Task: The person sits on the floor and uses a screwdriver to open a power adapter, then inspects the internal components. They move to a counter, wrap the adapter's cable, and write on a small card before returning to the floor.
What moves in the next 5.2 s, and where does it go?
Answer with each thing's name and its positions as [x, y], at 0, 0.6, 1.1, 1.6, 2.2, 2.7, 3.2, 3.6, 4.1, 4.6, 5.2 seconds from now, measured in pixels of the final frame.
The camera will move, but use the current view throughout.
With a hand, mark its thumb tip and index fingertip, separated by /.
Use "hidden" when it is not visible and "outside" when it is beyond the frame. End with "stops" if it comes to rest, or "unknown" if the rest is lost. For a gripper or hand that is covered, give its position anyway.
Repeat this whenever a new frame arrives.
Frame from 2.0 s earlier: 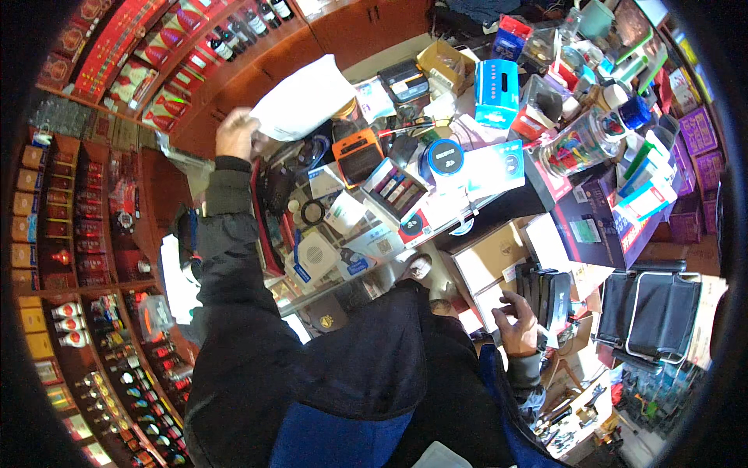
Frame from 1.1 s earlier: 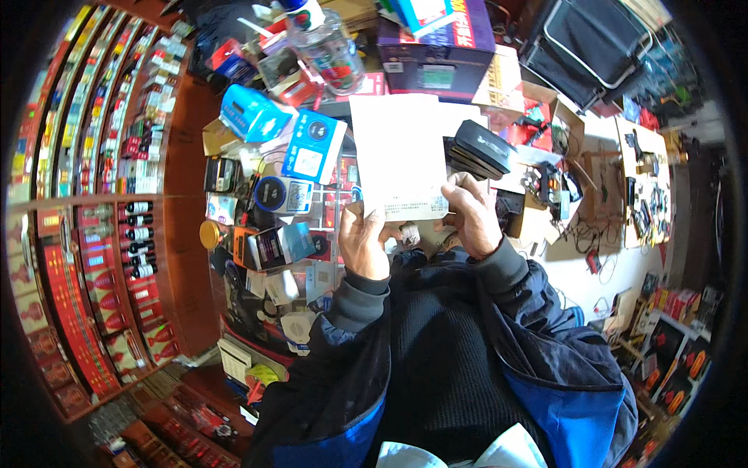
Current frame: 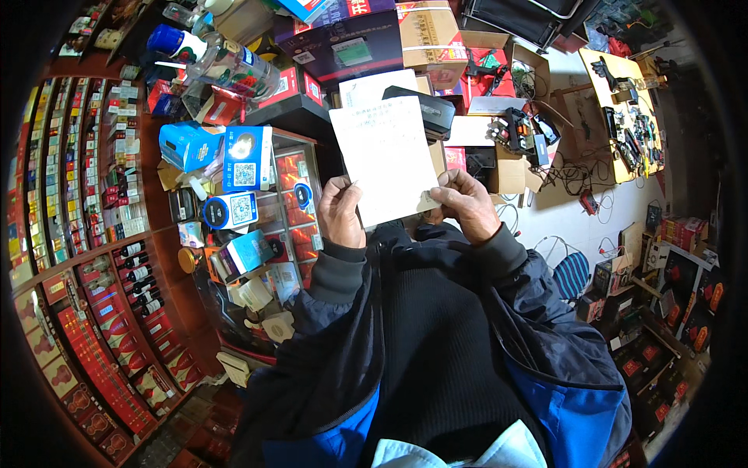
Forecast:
white handwritten paper receipt: [386, 160] [357, 172] [387, 174] [477, 189] [532, 199] [579, 229] [617, 265] [629, 263] [634, 224] [619, 187] [611, 229]
left hand: [356, 186]/[357, 183] [331, 190]/[334, 187] [353, 187]/[355, 183] [427, 186]/[428, 180] [489, 188]/[490, 182] [547, 209]/[547, 204] [598, 238]/[598, 236] [612, 241]/[610, 237] [616, 210]/[615, 207] [600, 188]/[599, 185] [591, 228]/[591, 224]
right hand: [437, 189]/[439, 187] [429, 196]/[431, 193] [440, 211]/[442, 205] [507, 229]/[506, 222] [548, 243]/[546, 238] [575, 284]/[573, 278] [599, 324]/[597, 320] [605, 320]/[602, 316] [635, 278]/[632, 277] [621, 215]/[619, 213] [608, 233]/[607, 229]

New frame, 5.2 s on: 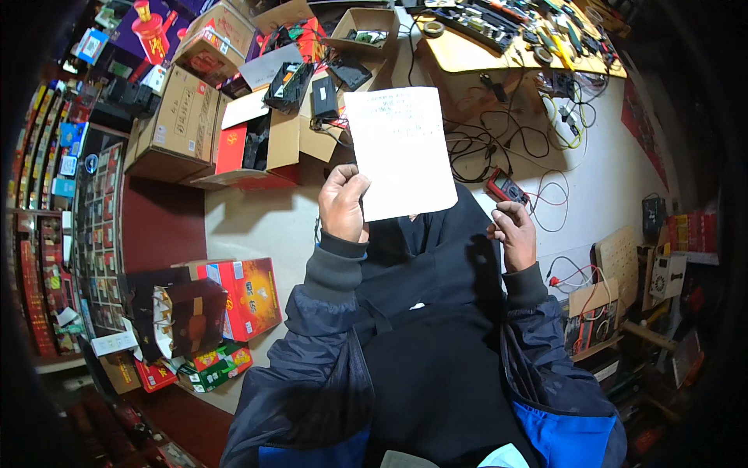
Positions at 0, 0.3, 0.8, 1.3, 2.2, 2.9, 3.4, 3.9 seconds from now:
white handwritten paper receipt: [400, 153] [449, 161] [506, 159] [500, 145] [467, 145] [454, 60] stops
left hand: [364, 175]/[365, 169] [396, 179]/[397, 172] [450, 170]/[451, 163] [455, 160]/[455, 155] [431, 160]/[432, 155] [425, 74]/[424, 72] [419, 74]/[418, 81] [416, 135]/[415, 133]
right hand: [497, 212]/[497, 207] [514, 222]/[513, 217] [538, 225]/[536, 221] [550, 218]/[549, 215] [521, 214]/[521, 211] [520, 214]/[522, 211] [522, 217]/[523, 214] [510, 302]/[510, 309]

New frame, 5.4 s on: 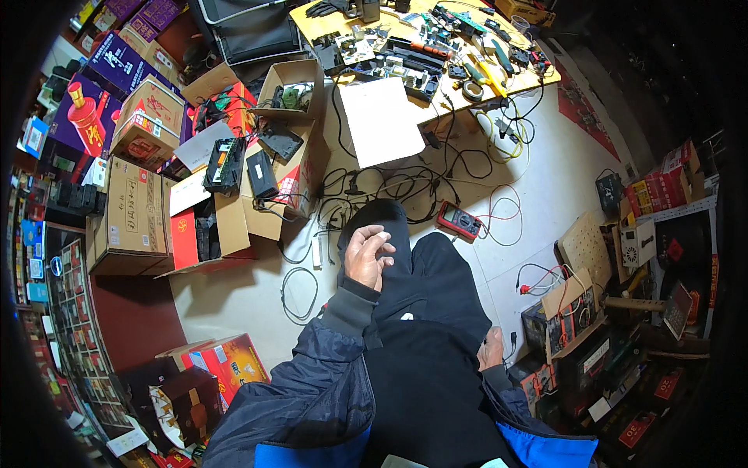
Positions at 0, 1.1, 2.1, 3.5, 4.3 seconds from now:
black smartphone: hidden hidden [524, 362] [379, 231] [403, 212]
left hand: [381, 234]/[380, 228] [386, 239]/[384, 234] [393, 239]/[392, 236] [340, 237]/[395, 208] [370, 209]/[414, 197]
right hand: [484, 331]/[482, 331] [470, 319]/[472, 314] [537, 383]/[538, 368] [495, 275]/[450, 268] [420, 262]/[423, 234]

